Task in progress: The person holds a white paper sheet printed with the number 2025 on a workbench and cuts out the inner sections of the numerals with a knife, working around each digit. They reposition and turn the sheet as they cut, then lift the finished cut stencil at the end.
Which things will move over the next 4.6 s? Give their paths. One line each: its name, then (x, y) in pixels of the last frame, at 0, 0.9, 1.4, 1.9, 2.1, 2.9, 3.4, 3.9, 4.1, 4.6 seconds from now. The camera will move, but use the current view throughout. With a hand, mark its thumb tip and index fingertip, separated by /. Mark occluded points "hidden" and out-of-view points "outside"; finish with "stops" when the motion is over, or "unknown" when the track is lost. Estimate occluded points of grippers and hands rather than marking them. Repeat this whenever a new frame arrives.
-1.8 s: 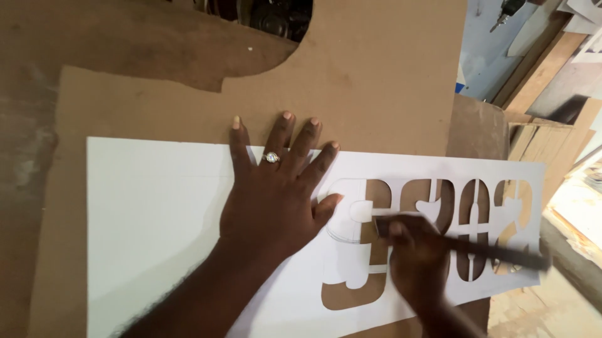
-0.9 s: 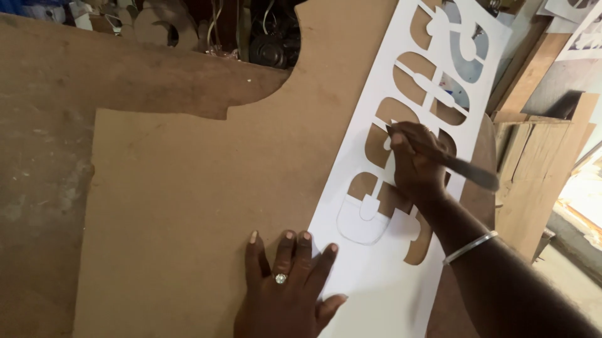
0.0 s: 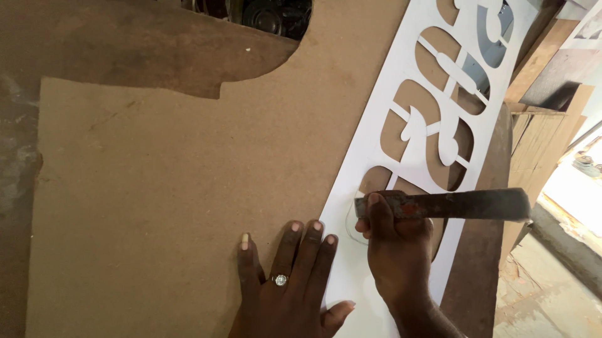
white paper stencil sheet: (390, 214) (385, 216) (384, 215) (384, 211) (385, 211) (385, 209) (388, 210) (395, 237) (376, 248) (376, 237)
long flat metal knife: (440, 205) (430, 195) (425, 200) (421, 203) (420, 205) (411, 213) (448, 255) (449, 287) (401, 284) (448, 196)
left hand: (351, 299)/(326, 242) (350, 298)/(323, 240) (350, 300)/(323, 240) (348, 299)/(324, 235) (350, 301)/(324, 236) (352, 299)/(323, 235) (350, 299)/(329, 233) (331, 258)/(331, 202) (316, 209)/(324, 168) (336, 212)/(331, 166)
right hand: (374, 196)/(362, 208) (365, 201)/(356, 216) (361, 209)/(354, 221) (358, 220)/(353, 223) (354, 222)/(355, 229) (360, 233)/(356, 227) (379, 239)/(374, 233) (389, 245)/(386, 237) (343, 243)/(341, 234) (381, 192)/(376, 200)

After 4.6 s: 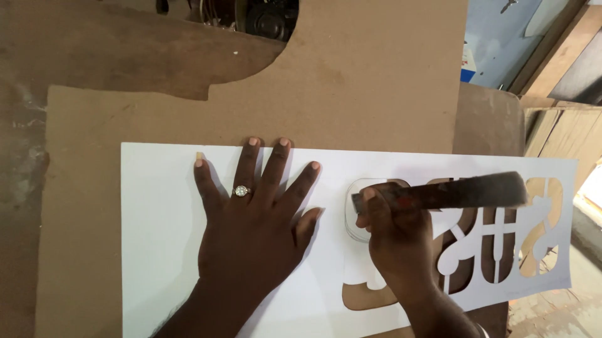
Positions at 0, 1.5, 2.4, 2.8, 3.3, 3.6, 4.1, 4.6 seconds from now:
white paper stencil sheet: (356, 238) (343, 237) (342, 236) (340, 235) (342, 236) (349, 238) (326, 209) (315, 213)
long flat metal knife: (437, 196) (418, 184) (413, 198) (411, 203) (411, 213) (486, 275) (399, 309) (438, 223)
left hand: (317, 213)/(310, 167) (315, 217)/(302, 168) (316, 215)/(303, 167) (316, 215)/(303, 166) (327, 240)/(305, 166) (316, 263)/(315, 164) (315, 180)/(320, 120) (327, 180)/(322, 138)
right hand: (369, 193)/(365, 201) (356, 208)/(356, 221) (358, 228)/(357, 226) (361, 234)/(360, 232) (368, 242)/(360, 237) (407, 251)/(403, 241) (346, 277)/(346, 265) (367, 229)/(362, 230)

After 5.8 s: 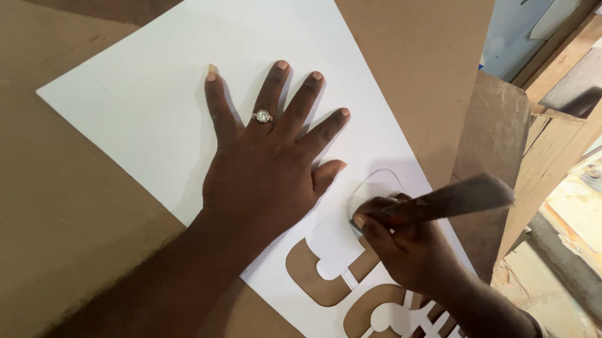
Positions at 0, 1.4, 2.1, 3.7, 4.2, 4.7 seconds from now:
white paper stencil sheet: (318, 207) (351, 264) (360, 278) (368, 332) (272, 326) (244, 331)
long flat metal knife: (431, 205) (477, 270) (454, 286) outside outside outside
left hand: (341, 167)/(340, 117) (306, 261)/(296, 198) (292, 300)/(275, 257) (356, 310)/(342, 316) (236, 296)/(244, 274) (178, 286)/(182, 252)
right hand: (364, 224)/(360, 220) (424, 221)/(422, 215) (390, 265)/(380, 269) outside/(383, 296) outside/(438, 333) (492, 327)/(461, 309)

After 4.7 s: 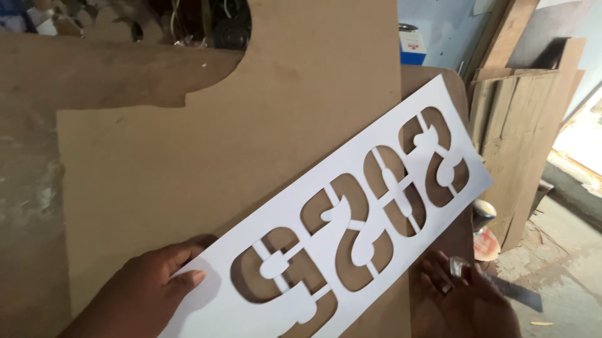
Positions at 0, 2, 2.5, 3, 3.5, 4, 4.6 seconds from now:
white paper stencil sheet: (259, 299) (312, 211) (315, 211) (329, 218) (361, 239) (371, 246) (373, 251)
long flat metal knife: (491, 283) (342, 333) outside outside outside outside outside
right hand: (477, 265)/(450, 257) (337, 317)/(329, 295) (345, 323)/(333, 293) outside/(335, 322) outside/(352, 316) outside outside

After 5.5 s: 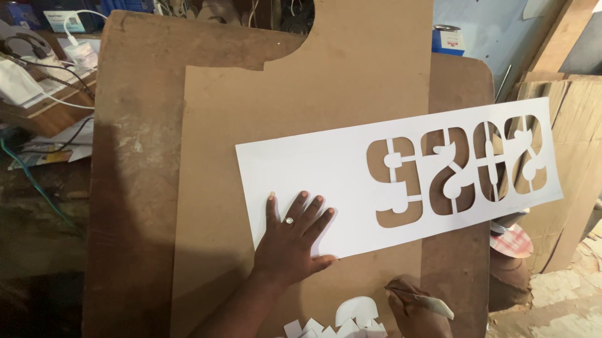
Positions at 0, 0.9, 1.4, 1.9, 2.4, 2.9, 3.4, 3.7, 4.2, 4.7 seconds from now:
white paper stencil sheet: (388, 182) (376, 185) (368, 186) (368, 187) (368, 185) (383, 184) (375, 183) (355, 191) stops
long flat metal knife: (420, 300) (389, 143) (375, 115) (368, 113) (489, 154) (588, 225) (482, 266) (400, 297) (418, 296) (441, 287)
left hand: (333, 263)/(330, 211) (334, 237)/(315, 192) (332, 231)/(309, 186) (330, 231)/(308, 187) (330, 229)/(307, 185) (335, 230)/(312, 185) (335, 226)/(312, 184) (322, 213)/(319, 184) (345, 217)/(344, 166) (353, 217)/(343, 157)
right hand: (391, 293)/(391, 285) (354, 151)/(352, 160) (341, 128)/(339, 135) (335, 126)/(335, 134) (453, 146)/(446, 144) (584, 206)/(573, 198) (456, 271)/(460, 263) (381, 263)/(381, 257) (390, 259)/(389, 253) (400, 255)/(396, 246)

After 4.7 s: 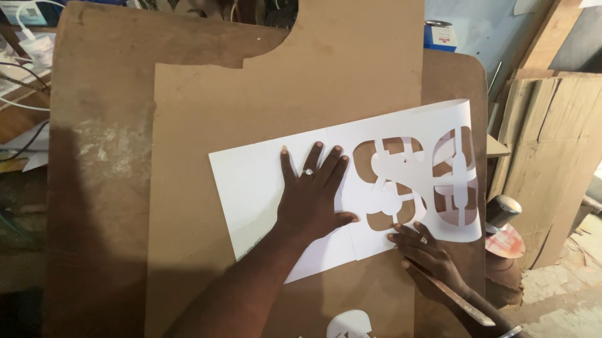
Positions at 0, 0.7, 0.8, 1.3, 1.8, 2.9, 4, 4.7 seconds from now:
white paper stencil sheet: (356, 191) (356, 192) (357, 191) (357, 191) (357, 190) (349, 189) (340, 189) (343, 190)
long flat metal knife: (449, 293) (448, 292) (449, 292) (449, 288) (437, 274) (413, 165) (358, 96) (355, 88)
left hand: (354, 222)/(343, 159) (360, 222)/(347, 156) (360, 222)/(347, 156) (362, 223)/(344, 153) (360, 221)/(342, 153) (354, 217)/(336, 152) (348, 217)/(328, 155) (349, 212)/(330, 155)
right hand: (404, 260)/(399, 250) (404, 257)/(398, 244) (404, 256)/(398, 244) (406, 256)/(399, 244) (386, 251)/(380, 240) (361, 165)/(362, 170) (328, 116)/(328, 124) (331, 123)/(333, 126)

